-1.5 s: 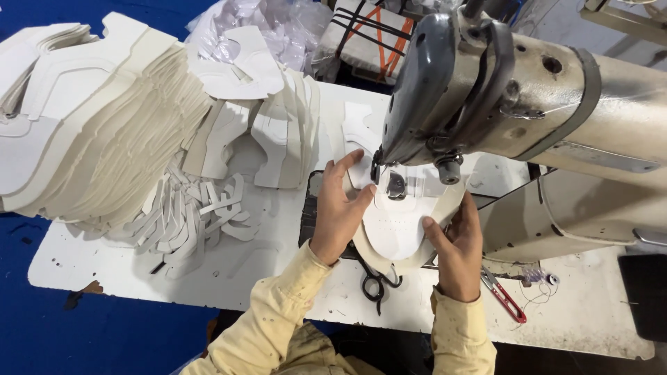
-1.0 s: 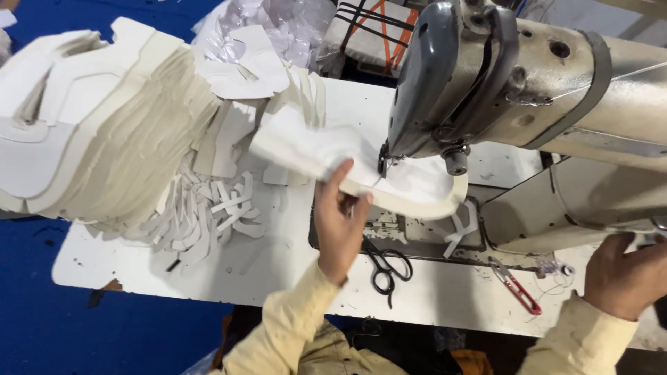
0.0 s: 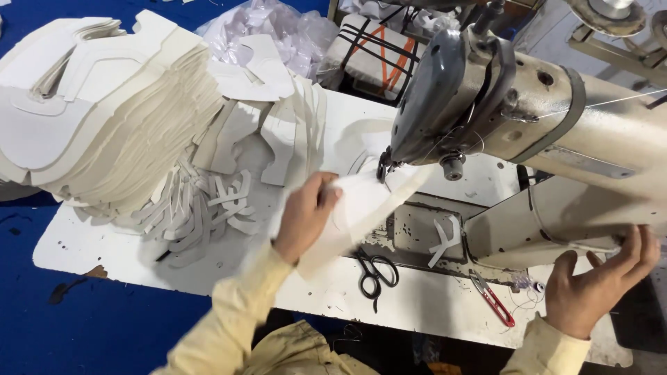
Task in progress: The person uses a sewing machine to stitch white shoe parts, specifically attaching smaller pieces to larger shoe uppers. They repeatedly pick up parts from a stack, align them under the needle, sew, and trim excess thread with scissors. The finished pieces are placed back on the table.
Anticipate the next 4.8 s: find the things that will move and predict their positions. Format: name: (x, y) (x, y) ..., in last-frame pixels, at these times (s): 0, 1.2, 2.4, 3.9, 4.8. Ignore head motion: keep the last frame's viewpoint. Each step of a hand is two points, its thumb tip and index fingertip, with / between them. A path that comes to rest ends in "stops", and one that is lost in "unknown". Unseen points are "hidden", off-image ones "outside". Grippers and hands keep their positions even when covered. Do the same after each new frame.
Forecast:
white shoe upper: (360, 203) (393, 203) (398, 183) (426, 204) (426, 204)
white shoe upper: (89, 81) (89, 81) (89, 81) (17, 58) (367, 262)
left hand: (344, 196)/(338, 186) (379, 188)/(377, 172) (375, 176)/(378, 159) (45, 76)/outside (346, 286)/(346, 266)
right hand: (571, 256)/(622, 228) (406, 206)/(400, 207) (397, 190)/(411, 166) (368, 289)/(358, 280) (362, 297)/(372, 282)

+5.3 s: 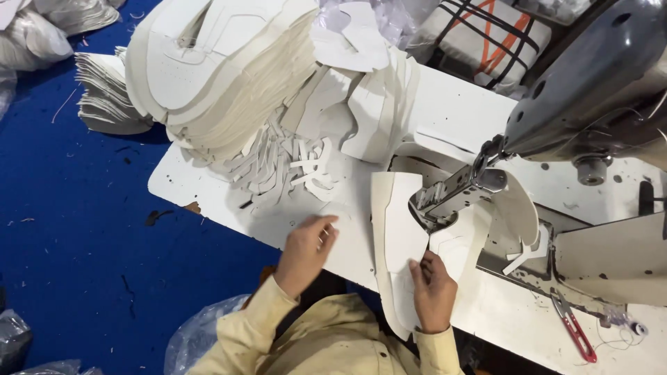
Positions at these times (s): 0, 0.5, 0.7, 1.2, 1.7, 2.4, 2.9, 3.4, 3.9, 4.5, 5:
white shoe upper: (409, 245) (416, 246) (417, 248) (419, 247) (428, 227) (430, 227) (427, 232) (421, 234) (419, 231) (430, 222) (430, 192)
small white angled strip: hidden hidden (305, 149) (364, 231) (417, 219) (425, 218) (426, 220) (424, 228) (423, 233) (448, 216) (448, 184)
left hand: (337, 232)/(337, 218) (309, 156)/(312, 154) (313, 170)/(309, 158) (366, 250)/(362, 247) (419, 241)/(415, 231) (423, 237)/(421, 228) (412, 231)/(396, 221) (409, 226)/(410, 219) (408, 224)/(411, 219) (456, 205)/(456, 179) (459, 171)/(453, 150)
right hand: (411, 263)/(419, 254) (420, 266)/(423, 260) (423, 266)/(426, 261) (427, 259)/(428, 244) (433, 248)/(433, 233) (425, 255)/(431, 230) (417, 264)/(432, 235) (410, 274)/(425, 244) (404, 275)/(421, 254) (447, 233)/(433, 234) (452, 198)/(438, 205)

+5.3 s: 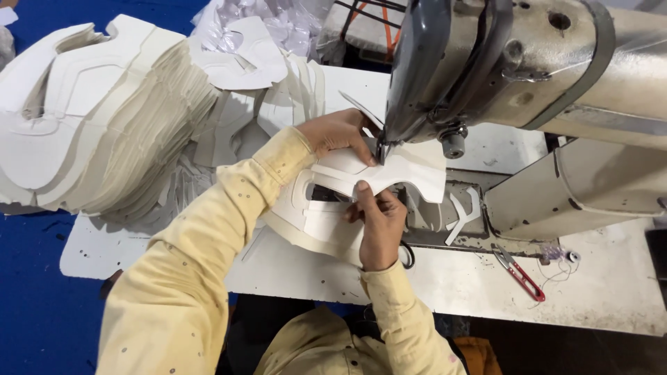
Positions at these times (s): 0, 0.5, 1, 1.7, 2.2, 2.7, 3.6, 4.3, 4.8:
white shoe upper: (360, 107) (360, 107) (360, 107) (360, 107) (305, 118) (261, 137) (275, 82) (290, 56) (290, 56)
white shoe upper: (344, 182) (357, 201) (353, 197) (386, 208) (385, 200) (385, 200) (385, 200) (399, 206) (398, 203)
small white angled strip: (360, 175) (373, 177) (372, 172) (382, 177) (390, 170) (390, 170) (390, 170) (378, 175) (377, 175)
black scissors: (404, 253) (404, 253) (404, 253) (371, 283) (360, 294) (322, 276) (353, 248) (359, 260) (359, 260)
left hand: (369, 163)/(380, 143) (369, 177)/(357, 159) (369, 161)/(361, 145) (371, 182)/(354, 163) (332, 120)/(336, 121) (302, 151)/(284, 153) (297, 112)/(270, 81) (380, 176)/(361, 142) (374, 174)/(362, 150)
right hand: (364, 186)/(356, 198) (383, 182)/(375, 194) (404, 206)/(385, 215) (388, 271)/(388, 254) (376, 309)/(374, 279) (337, 268)/(350, 256) (376, 260)/(386, 240) (423, 231)/(444, 195) (424, 228)/(442, 193)

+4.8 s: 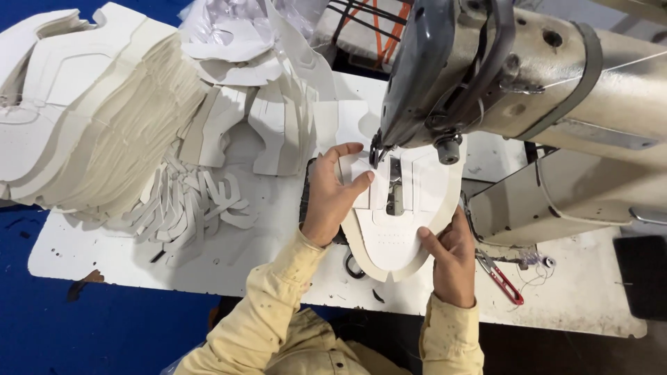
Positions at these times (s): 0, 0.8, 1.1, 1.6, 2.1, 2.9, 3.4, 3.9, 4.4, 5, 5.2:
white shoe upper: (396, 203) (400, 193) (401, 193) (401, 190) (402, 180) (341, 185) (356, 186) (381, 196) (391, 185) (384, 177) (384, 176)
small white angled strip: (375, 175) (379, 167) (381, 167) (380, 163) (381, 152) (341, 172) (351, 176) (369, 193) (374, 174) (369, 176) (369, 168)
left hand: (372, 174)/(361, 149) (375, 164)/(362, 132) (373, 171)/(364, 147) (376, 184)/(366, 162) (375, 172)/(366, 140) (374, 247)/(359, 202) (337, 187)/(333, 178) (366, 209)/(365, 185) (375, 180)/(372, 159) (370, 201)/(358, 171) (366, 192)/(355, 167)
right hand: (419, 229)/(438, 195) (427, 212)/(444, 180) (429, 210)/(448, 178) (424, 215)/(449, 181) (432, 204)/(450, 175) (588, 233)/(630, 211) (565, 227)/(608, 204) (402, 220)/(396, 211) (410, 190)/(406, 184) (389, 193)/(384, 193) (392, 182)/(431, 164)

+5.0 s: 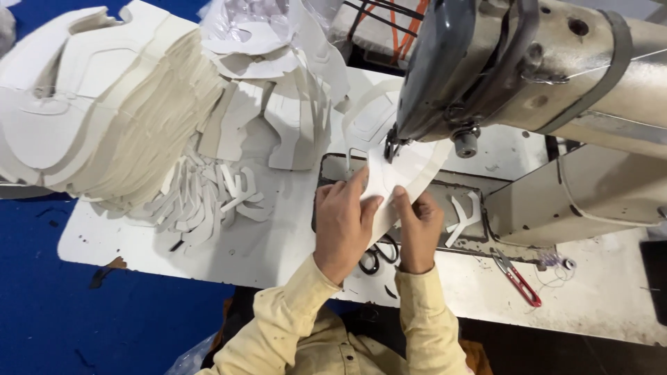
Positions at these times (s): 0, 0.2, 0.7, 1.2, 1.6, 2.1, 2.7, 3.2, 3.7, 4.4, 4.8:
white shoe upper: (394, 172) (394, 170) (407, 156) (391, 141) (406, 182) stops
white shoe upper: (81, 75) (81, 75) (81, 75) (94, 68) outside (372, 262) (373, 237) (365, 233) (367, 224) (368, 225) (368, 231)
small white angled strip: hidden hidden hidden hidden hidden hidden hidden (293, 223) (361, 224) stops
left hand: (380, 197)/(368, 167) (376, 188)/(365, 163) (376, 140)/(382, 131) (181, 53)/(128, 18) (7, 72)/outside (332, 259)/(333, 236) (261, 195)/(254, 185) (302, 231)/(299, 225) (364, 246)/(358, 243) (364, 244)/(361, 241) (345, 232)/(324, 238)
right hand: (399, 189)/(393, 190) (402, 178)/(441, 161) (402, 166)/(424, 142) (444, 157)/(433, 145) (401, 235)/(417, 207) (436, 275)/(465, 261) (374, 273)/(386, 255) (373, 256)/(378, 235) (375, 252)/(376, 229) (366, 265)/(374, 230) (368, 267)/(379, 233)

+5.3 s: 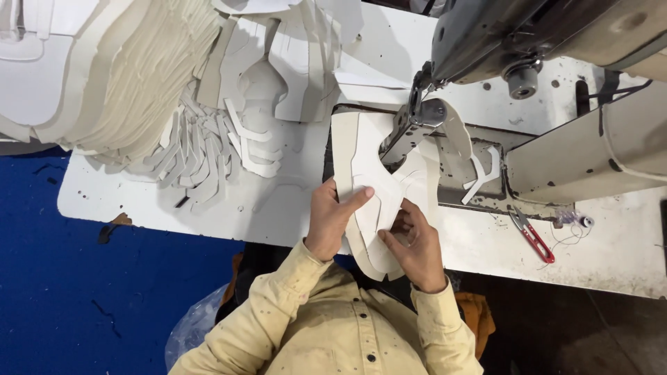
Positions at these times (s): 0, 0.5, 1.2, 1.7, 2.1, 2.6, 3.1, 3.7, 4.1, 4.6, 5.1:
white shoe upper: (454, 128) (454, 128) (454, 128) (454, 128) (454, 128) (454, 128) (454, 128) (454, 128) (454, 128) (354, 36) (321, 76)
white shoe upper: (380, 193) (392, 182) (379, 183) (375, 157) (372, 140) (380, 156) (375, 154) (413, 162) (424, 150) (420, 154) (420, 154)
small white angled strip: (381, 190) (395, 193) (399, 175) (398, 144) (392, 130) (410, 134) (413, 126) (420, 129) (424, 118) (431, 120) (431, 120)
black scissors: (372, 192) (372, 192) (372, 192) (372, 192) (372, 192) (372, 192) (372, 192) (381, 225) (382, 223) (389, 246) (383, 217)
left hand: (369, 192)/(368, 184) (378, 189)/(379, 175) (409, 162)/(409, 131) (410, 130)/(420, 108) (410, 116)/(425, 89) (413, 133)/(401, 110) (414, 115)/(403, 93) (414, 130)/(396, 115) (414, 127)/(394, 111) (383, 62)/(373, 57) (327, 92)/(300, 86)
right hand: (380, 233)/(395, 199) (385, 234)/(409, 208) (405, 189)/(391, 189) (408, 158)/(393, 166) (403, 141)/(388, 150) (419, 141)/(406, 146) (444, 164)/(423, 169) (406, 233)/(411, 223) (391, 219)/(398, 203) (382, 253)/(383, 238) (369, 228)/(378, 219)

